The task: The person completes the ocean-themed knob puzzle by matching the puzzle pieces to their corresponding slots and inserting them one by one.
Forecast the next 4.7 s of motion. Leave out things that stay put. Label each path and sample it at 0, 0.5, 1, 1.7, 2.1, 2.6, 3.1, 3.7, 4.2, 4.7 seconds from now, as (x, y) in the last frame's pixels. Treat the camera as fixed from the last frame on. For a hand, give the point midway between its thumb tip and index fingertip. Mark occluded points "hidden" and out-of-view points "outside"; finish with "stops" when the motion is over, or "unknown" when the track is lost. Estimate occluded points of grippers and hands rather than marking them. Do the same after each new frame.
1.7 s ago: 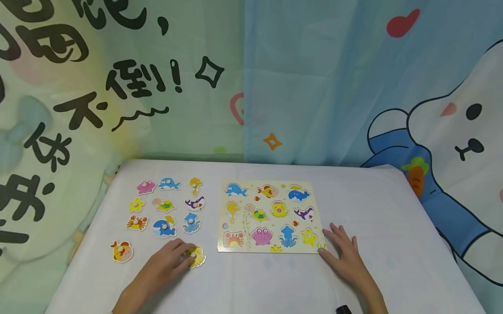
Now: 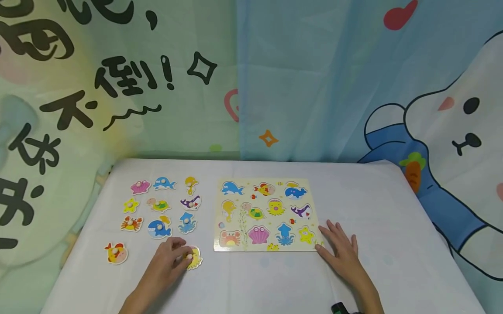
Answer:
yellow octopus puzzle piece: (193, 257) (197, 256) (208, 253) (224, 250) (237, 239) (252, 225) (266, 213) (277, 210) stops
left hand: (207, 252) (211, 253) (221, 248) (235, 245) (248, 234) (264, 222) (277, 210) (287, 207) (287, 204) (292, 209)

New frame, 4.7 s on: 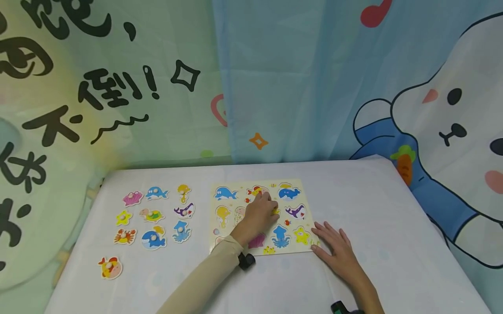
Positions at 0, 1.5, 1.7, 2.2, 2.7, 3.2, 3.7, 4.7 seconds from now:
left hand: (287, 210) (312, 215) (312, 215) (313, 221) (270, 253) (223, 270) (205, 267) (171, 235)

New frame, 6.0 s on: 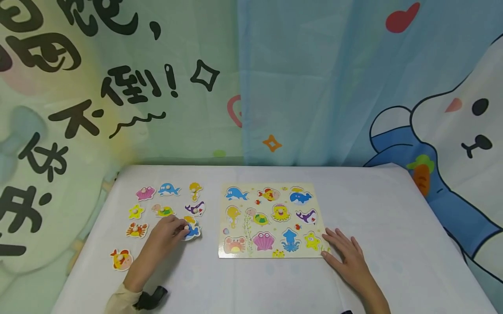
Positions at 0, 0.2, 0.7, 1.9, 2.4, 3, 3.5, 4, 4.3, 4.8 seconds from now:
blue spouting whale puzzle piece: (189, 228) (201, 228) (238, 219) (301, 195) (305, 196) (303, 195) (306, 195) (308, 195) (301, 195) (301, 195)
left hand: (202, 226) (212, 226) (248, 218) (308, 193) (311, 194) (310, 196) (313, 195) (320, 187) (304, 182) (245, 167)

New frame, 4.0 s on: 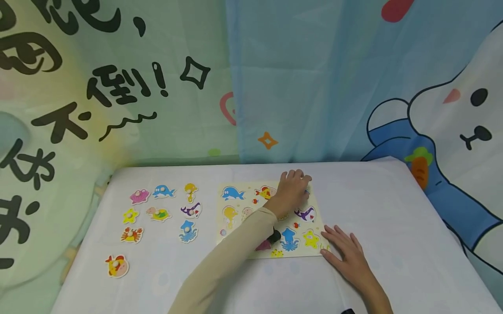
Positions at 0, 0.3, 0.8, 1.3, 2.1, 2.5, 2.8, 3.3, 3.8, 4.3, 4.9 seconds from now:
red-orange crab puzzle piece: (131, 235) (131, 235) (131, 235) (131, 235) (131, 235) (131, 235) (133, 234) (139, 230) (202, 247) (235, 245) (235, 245)
left hand: (318, 184) (301, 179) (240, 166) (164, 176) (148, 204) (149, 233) (150, 232) (154, 227) (213, 241) (245, 240) (244, 241)

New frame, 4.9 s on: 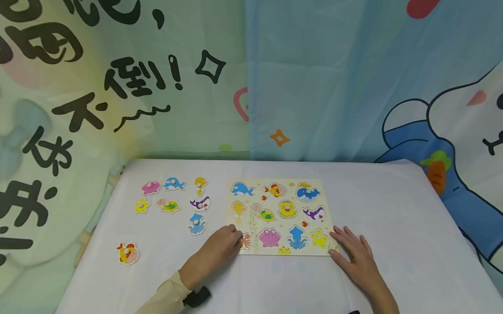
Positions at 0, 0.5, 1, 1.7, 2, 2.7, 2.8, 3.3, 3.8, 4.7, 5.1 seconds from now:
pink shell puzzle piece: (151, 188) (151, 188) (151, 188) (151, 188) (151, 188) (151, 188) (151, 188) (151, 188) (152, 187) (194, 194) (238, 216)
left hand: (252, 237) (253, 237) (255, 237) (257, 240) (257, 240) (257, 243) (253, 240) (198, 198) (166, 183) (205, 192) (248, 213)

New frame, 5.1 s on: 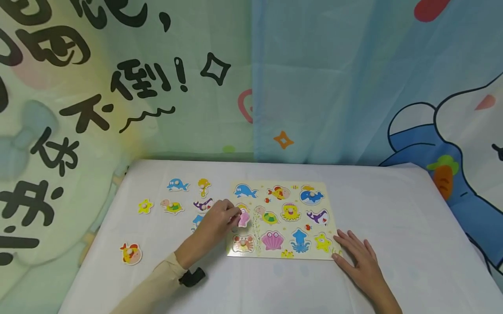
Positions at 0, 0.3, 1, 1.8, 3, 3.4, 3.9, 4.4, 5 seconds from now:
pink shell puzzle piece: (241, 218) (266, 236) (274, 240) stops
left hand: (252, 215) (275, 231) (284, 235) (286, 239) (284, 242) (250, 236) (228, 254) (179, 244) (157, 247)

